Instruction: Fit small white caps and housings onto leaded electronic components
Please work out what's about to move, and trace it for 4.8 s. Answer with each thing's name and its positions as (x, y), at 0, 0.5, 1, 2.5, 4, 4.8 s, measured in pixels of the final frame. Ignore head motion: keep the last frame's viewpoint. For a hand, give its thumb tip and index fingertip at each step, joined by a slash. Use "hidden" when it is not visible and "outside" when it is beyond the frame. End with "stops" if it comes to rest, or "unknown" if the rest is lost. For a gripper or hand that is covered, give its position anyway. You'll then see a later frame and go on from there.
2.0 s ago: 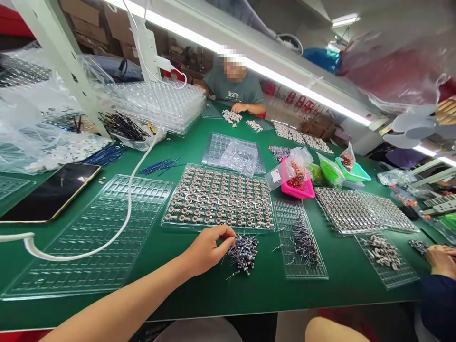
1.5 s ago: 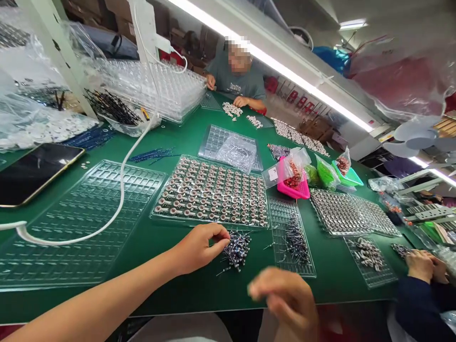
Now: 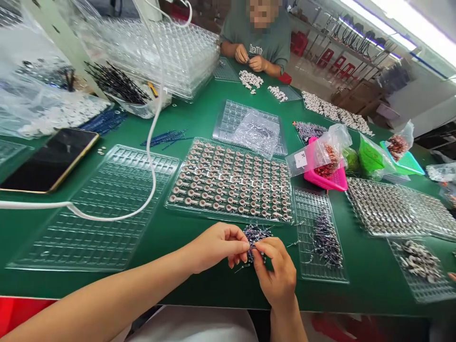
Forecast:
white ring-shaped housing: hidden hidden hidden (254, 235) (259, 244) (259, 245)
small component with blue leads: (252, 247) (248, 248) (274, 256) (273, 252) (265, 248) (263, 248)
left hand: (254, 248)/(246, 250) (254, 248)/(243, 250) (228, 235)/(221, 240) (257, 237)/(257, 234) (252, 245)/(262, 244) (252, 244)/(263, 246)
right hand: (257, 251)/(255, 247) (258, 252)/(255, 250) (278, 263)/(277, 260) (277, 257)/(280, 254) (268, 252)/(267, 249) (265, 253)/(265, 246)

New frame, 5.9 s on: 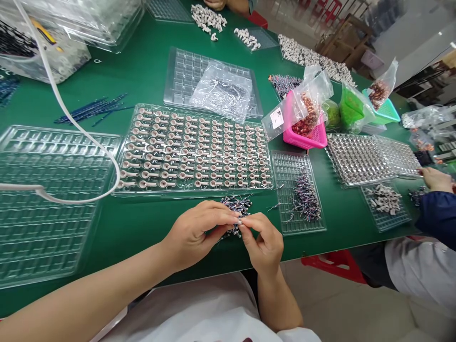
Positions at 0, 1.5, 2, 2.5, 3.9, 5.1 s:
white ring-shaped housing: (238, 221) (233, 223) (24, 193) (43, 200) (62, 204) (62, 204)
small component with blue leads: (241, 222) (238, 226) (31, 189) (51, 199) (51, 207) (51, 207)
small component with blue leads: hidden hidden hidden hidden (244, 235) (220, 236)
left hand: (229, 223)/(241, 224) (223, 223)/(225, 227) (11, 204)/(36, 207) (13, 210)/(31, 221) (182, 177)/(182, 180) (228, 239)/(217, 248)
right hand: (242, 227)/(241, 224) (243, 226)/(242, 233) (240, 232)/(238, 228) (241, 232)/(237, 231) (249, 238)/(247, 237) (226, 241)/(218, 241)

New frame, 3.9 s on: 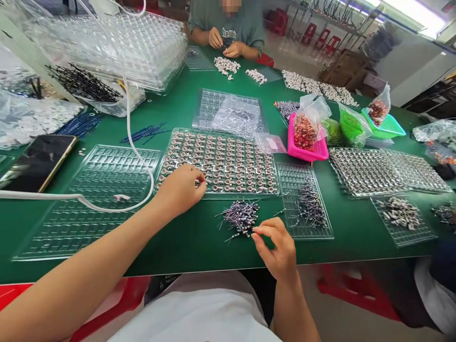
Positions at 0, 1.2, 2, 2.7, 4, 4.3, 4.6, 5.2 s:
white ring-shaped housing: hidden hidden hidden hidden (198, 178) (232, 208) (241, 212) (239, 211)
small component with blue leads: (252, 231) (232, 229) (233, 235) (240, 234) (251, 231) (257, 227) (259, 226) (259, 221)
left hand: (203, 182)/(202, 185) (238, 229)/(229, 239) (230, 236)/(230, 245) (237, 235)/(232, 243) (204, 179)/(202, 184) (234, 207)/(235, 201) (246, 212)/(249, 211) (244, 212)/(243, 210)
right hand: (256, 235)/(253, 232) (236, 235)/(229, 232) (238, 237)/(237, 238) (245, 235)/(244, 237) (254, 231)/(253, 232) (262, 227)/(262, 228) stops

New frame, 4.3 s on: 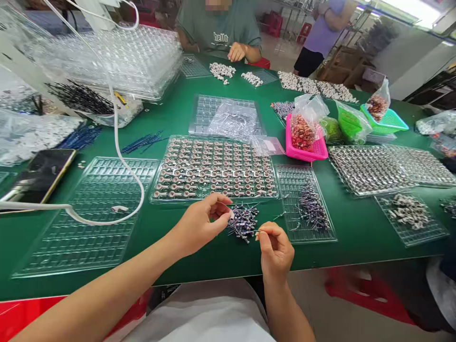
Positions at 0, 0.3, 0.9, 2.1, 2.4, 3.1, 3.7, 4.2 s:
white ring-shaped housing: (230, 215) (239, 218) (238, 217) (239, 218) stops
left hand: (232, 213)/(233, 207) (244, 218)/(248, 216) (243, 218)/(242, 216) (242, 219)/(242, 215) (241, 220)/(242, 215) (242, 219)/(242, 215) (242, 219)/(243, 213) (240, 222)/(242, 216)
right hand: (262, 232)/(262, 234) (264, 232)/(263, 233) (262, 230)/(261, 230) (258, 230)/(258, 231) (254, 233)/(254, 232) (259, 231)/(259, 231) (260, 230)/(260, 230) (253, 231)/(253, 231)

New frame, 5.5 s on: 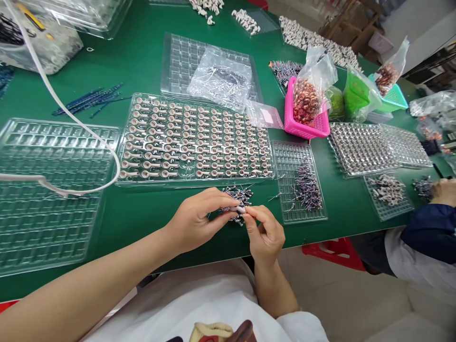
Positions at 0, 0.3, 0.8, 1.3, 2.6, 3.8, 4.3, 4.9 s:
white ring-shaped housing: (240, 210) (241, 211) (241, 213) (241, 208) (57, 210) stops
small component with blue leads: (244, 212) (244, 213) (244, 216) (247, 211) (65, 209) (48, 213) stops
tiny white cap: hidden hidden hidden hidden hidden (172, 164) (217, 202) (227, 220)
left hand: (234, 212)/(240, 206) (235, 215)/(242, 210) (236, 215)/(243, 213) (238, 216)/(239, 205) (63, 211)/(59, 203) (173, 167)/(169, 170) (219, 204)/(227, 198) (224, 222)/(226, 223)
right hand: (246, 216)/(245, 212) (247, 217)/(246, 212) (246, 218)/(245, 214) (252, 214)/(250, 215) (232, 233)/(227, 231) (243, 226)/(242, 227) (252, 224)/(250, 224) (238, 224)/(236, 221)

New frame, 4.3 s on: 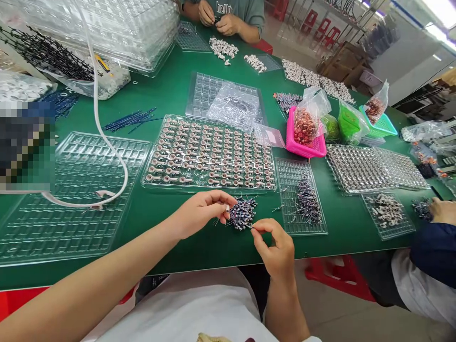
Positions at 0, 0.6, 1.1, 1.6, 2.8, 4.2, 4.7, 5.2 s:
small component with blue leads: (250, 227) (238, 224) (238, 225) (240, 229) (253, 225) stops
tiny white cap: (227, 208) (235, 225) (235, 225) hidden hidden hidden hidden hidden
left hand: (229, 209)/(236, 205) (233, 226)/(234, 227) (234, 220)/(230, 228) (231, 225)/(232, 229) (228, 211)/(234, 208) (236, 214)/(235, 213) stops
right hand: (257, 231)/(255, 231) (244, 230)/(243, 226) (244, 229)/(241, 227) (246, 228)/(244, 232) (256, 223)/(256, 223) (256, 228)/(255, 227) (253, 227)/(253, 227) (252, 227)/(252, 228)

